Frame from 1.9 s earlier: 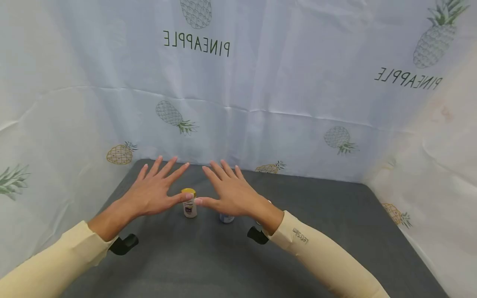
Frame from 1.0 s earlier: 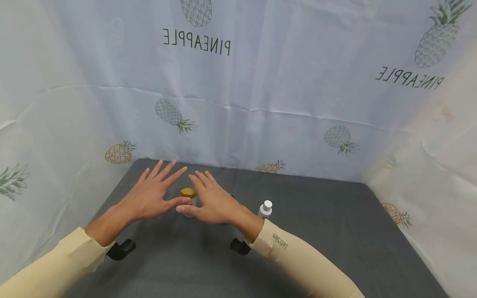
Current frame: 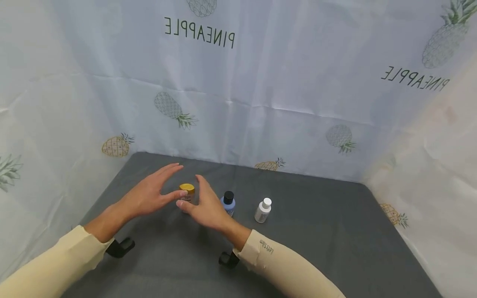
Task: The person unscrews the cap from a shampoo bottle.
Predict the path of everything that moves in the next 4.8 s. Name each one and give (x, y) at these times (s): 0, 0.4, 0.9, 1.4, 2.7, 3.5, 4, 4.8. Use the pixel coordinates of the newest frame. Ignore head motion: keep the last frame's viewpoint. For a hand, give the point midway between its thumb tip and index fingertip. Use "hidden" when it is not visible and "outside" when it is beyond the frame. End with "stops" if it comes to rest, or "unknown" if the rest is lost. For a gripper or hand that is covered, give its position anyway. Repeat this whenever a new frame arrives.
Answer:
white shampoo bottle: (189, 201) (189, 201) (188, 201) (188, 200) (185, 197) (186, 191) (186, 188) (199, 191)
yellow bottle cap: (187, 189) (187, 189) (187, 189) (188, 187) (184, 183) (185, 174) (184, 171) (193, 177)
left hand: (182, 181) (182, 183) (184, 185) (186, 188) (183, 184) (184, 176) (184, 173) (194, 178)
right hand: (185, 186) (185, 191) (180, 197) (180, 198) (179, 197) (179, 192) (179, 189) (194, 196)

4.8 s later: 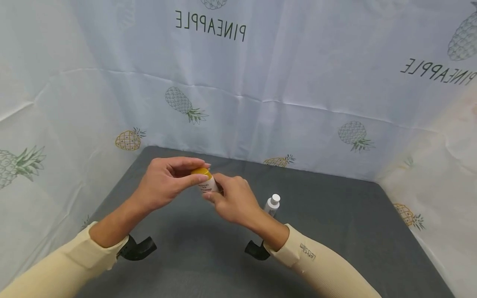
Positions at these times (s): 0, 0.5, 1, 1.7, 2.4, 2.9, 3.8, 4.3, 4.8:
white shampoo bottle: (209, 187) (213, 185) (216, 184) (218, 184) (222, 186) (219, 188) stops
yellow bottle cap: (202, 173) (205, 171) (209, 170) (209, 171) (210, 174) (210, 177) (212, 182) (211, 181) (211, 185)
left hand: (204, 174) (208, 172) (211, 171) (214, 169) (221, 171) (212, 179) (211, 187) (211, 189) (211, 192)
right hand: (203, 192) (207, 192) (211, 191) (213, 192) (219, 193) (215, 197) (216, 201) stops

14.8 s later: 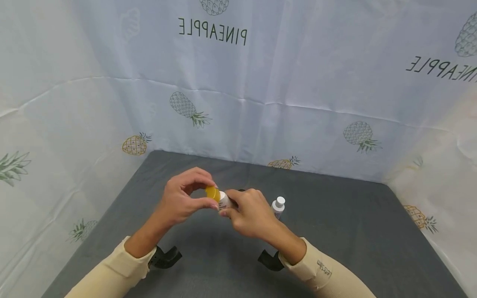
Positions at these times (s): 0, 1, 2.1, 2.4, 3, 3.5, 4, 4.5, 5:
yellow bottle cap: (213, 194) (214, 190) (213, 193) (213, 197) (215, 195) (216, 192) (213, 186) (206, 178) (200, 176)
left hand: (215, 198) (213, 194) (215, 200) (215, 203) (215, 204) (216, 202) (214, 198) (209, 186) (203, 181)

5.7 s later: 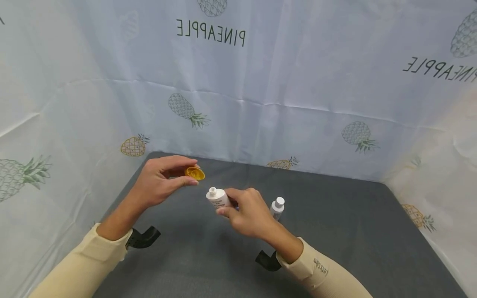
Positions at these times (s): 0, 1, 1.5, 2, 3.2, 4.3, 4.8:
white shampoo bottle: (221, 200) (216, 197) (209, 194) (204, 194) (198, 196) (194, 200) (194, 202)
yellow bottle cap: (195, 173) (184, 183) (182, 189) (182, 192) (180, 200) (179, 205) (179, 206)
left hand: (194, 177) (184, 186) (182, 193) (182, 196) (179, 204) (179, 208) (179, 204)
right hand: (217, 210) (210, 198) (202, 196) (197, 195) (191, 196) (188, 200) (188, 202)

